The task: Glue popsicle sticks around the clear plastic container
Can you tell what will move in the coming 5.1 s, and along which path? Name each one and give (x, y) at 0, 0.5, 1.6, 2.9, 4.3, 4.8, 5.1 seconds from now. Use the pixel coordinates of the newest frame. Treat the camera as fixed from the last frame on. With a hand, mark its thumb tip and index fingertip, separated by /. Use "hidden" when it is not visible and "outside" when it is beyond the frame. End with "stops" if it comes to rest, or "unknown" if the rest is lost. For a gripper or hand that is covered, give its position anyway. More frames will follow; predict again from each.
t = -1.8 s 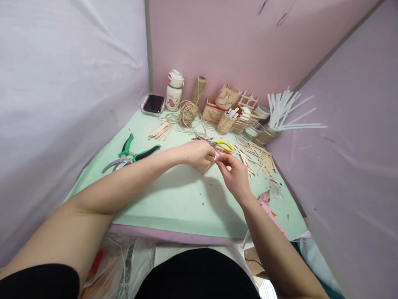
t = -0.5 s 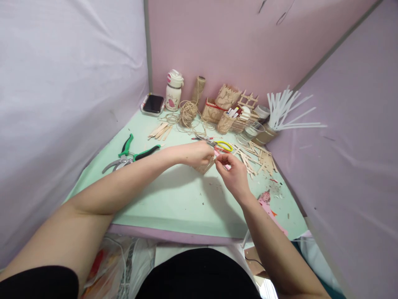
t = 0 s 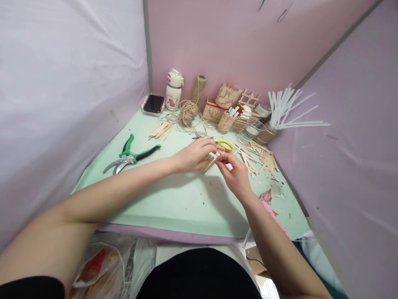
clear plastic container with popsicle stick wall: (206, 164) (205, 163) (205, 159) (203, 162) (218, 151) (219, 154) (218, 156)
left hand: (210, 159)/(215, 158) (210, 163)/(211, 162) (208, 167)/(207, 167) (207, 159)/(205, 161) (220, 144)/(215, 143) (222, 147)/(218, 145) (224, 149)/(218, 147)
right hand: (218, 160)/(217, 162) (217, 160)/(215, 162) (217, 159)/(216, 160) (218, 158)/(217, 160) (240, 161)/(239, 161) (237, 165)/(234, 168) (234, 167)/(234, 172)

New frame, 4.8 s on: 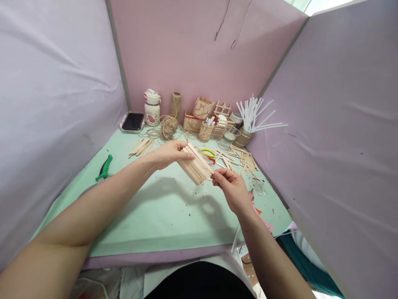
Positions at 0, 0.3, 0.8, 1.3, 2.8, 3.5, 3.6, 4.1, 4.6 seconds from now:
clear plastic container with popsicle stick wall: (197, 164) (195, 166) (184, 167) (185, 174) stops
left hand: (197, 158)/(195, 156) (199, 159)/(195, 158) (187, 165)/(184, 165) (186, 173)/(184, 175) (188, 171)/(185, 173) (190, 174)/(185, 174) stops
right hand: (213, 172)/(212, 175) (211, 175)/(212, 179) (205, 178)/(206, 174) (196, 169)/(194, 167) (197, 174)/(196, 175) (192, 181)/(190, 185) stops

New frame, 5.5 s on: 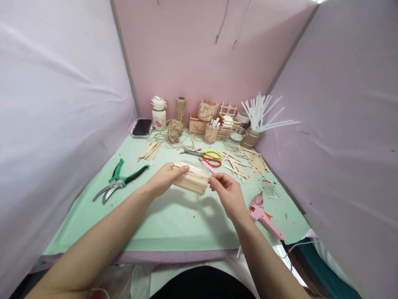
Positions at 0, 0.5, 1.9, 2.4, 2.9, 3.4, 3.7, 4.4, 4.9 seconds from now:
clear plastic container with popsicle stick wall: (192, 178) (196, 184) (177, 163) (174, 162) (175, 163) (174, 164) (172, 164) (175, 163) (175, 162)
left hand: (191, 167)/(191, 174) (197, 180)/(196, 183) (170, 156)/(172, 160) (161, 154)/(166, 156) (165, 154)/(169, 160) (171, 160)/(178, 159) (171, 161)/(178, 160) (167, 164)/(180, 163) (163, 161)/(175, 158)
right hand: (210, 177)/(209, 179) (211, 186)/(212, 192) (230, 155)/(232, 160) (211, 147)/(212, 144) (197, 141)/(198, 138) (188, 156)/(185, 157) (182, 158)/(181, 163) (183, 162)/(182, 166) (186, 164)/(185, 168)

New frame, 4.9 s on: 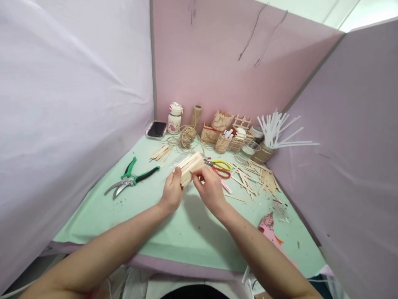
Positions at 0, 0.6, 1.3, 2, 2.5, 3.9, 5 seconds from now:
clear plastic container with popsicle stick wall: (189, 168) (190, 168) (191, 171) (193, 171) (199, 177) (188, 190) (195, 192)
left hand: (179, 166)/(189, 164) (180, 164)/(188, 162) (187, 170)/(197, 166) (192, 172)/(199, 168) (192, 169)/(198, 173) (181, 207)/(183, 182) (194, 207)/(196, 179)
right hand: (199, 171)/(198, 176) (205, 170)/(202, 175) (203, 167)/(202, 172) (205, 168)/(203, 174) (228, 168)/(226, 169) (204, 189)/(199, 183) (202, 198)/(199, 184)

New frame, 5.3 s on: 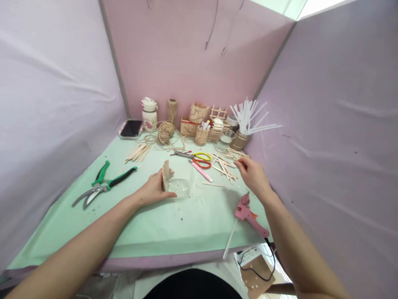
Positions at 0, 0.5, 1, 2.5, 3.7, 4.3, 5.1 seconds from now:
wooden popsicle stick: hidden hidden hidden (192, 227) (190, 200) (181, 204) (163, 196)
left hand: (176, 194)/(173, 173) (177, 192)/(173, 172) (169, 182)/(164, 159) (199, 213)/(201, 219) (176, 201)/(178, 198) (171, 200)/(173, 199) (160, 195)/(162, 192)
right hand: (235, 162)/(235, 167) (230, 170)/(230, 167) (224, 160)/(225, 157) (201, 198)/(197, 202) (205, 197)/(208, 201) (199, 205)/(196, 216) (242, 218)/(248, 214)

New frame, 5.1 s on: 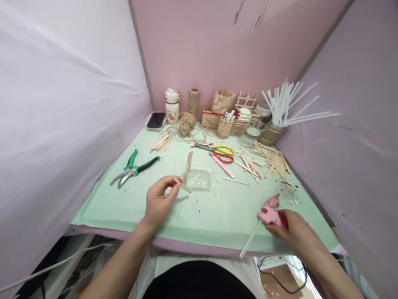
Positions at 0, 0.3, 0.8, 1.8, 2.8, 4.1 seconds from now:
wooden popsicle stick: (182, 185) (182, 186) (186, 192) stops
pink hot glue gun: (272, 216) (273, 214) (231, 206) (199, 194) (193, 190) (195, 191)
left hand: (179, 184)/(181, 181) (178, 183)/(179, 182) (182, 192)/(184, 190) (185, 191)/(188, 191) stops
right hand: (267, 220)/(275, 218) (273, 217)/(277, 221) (232, 211)/(226, 223) (203, 198)/(210, 209) (196, 191)/(203, 201) (197, 193)/(203, 202)

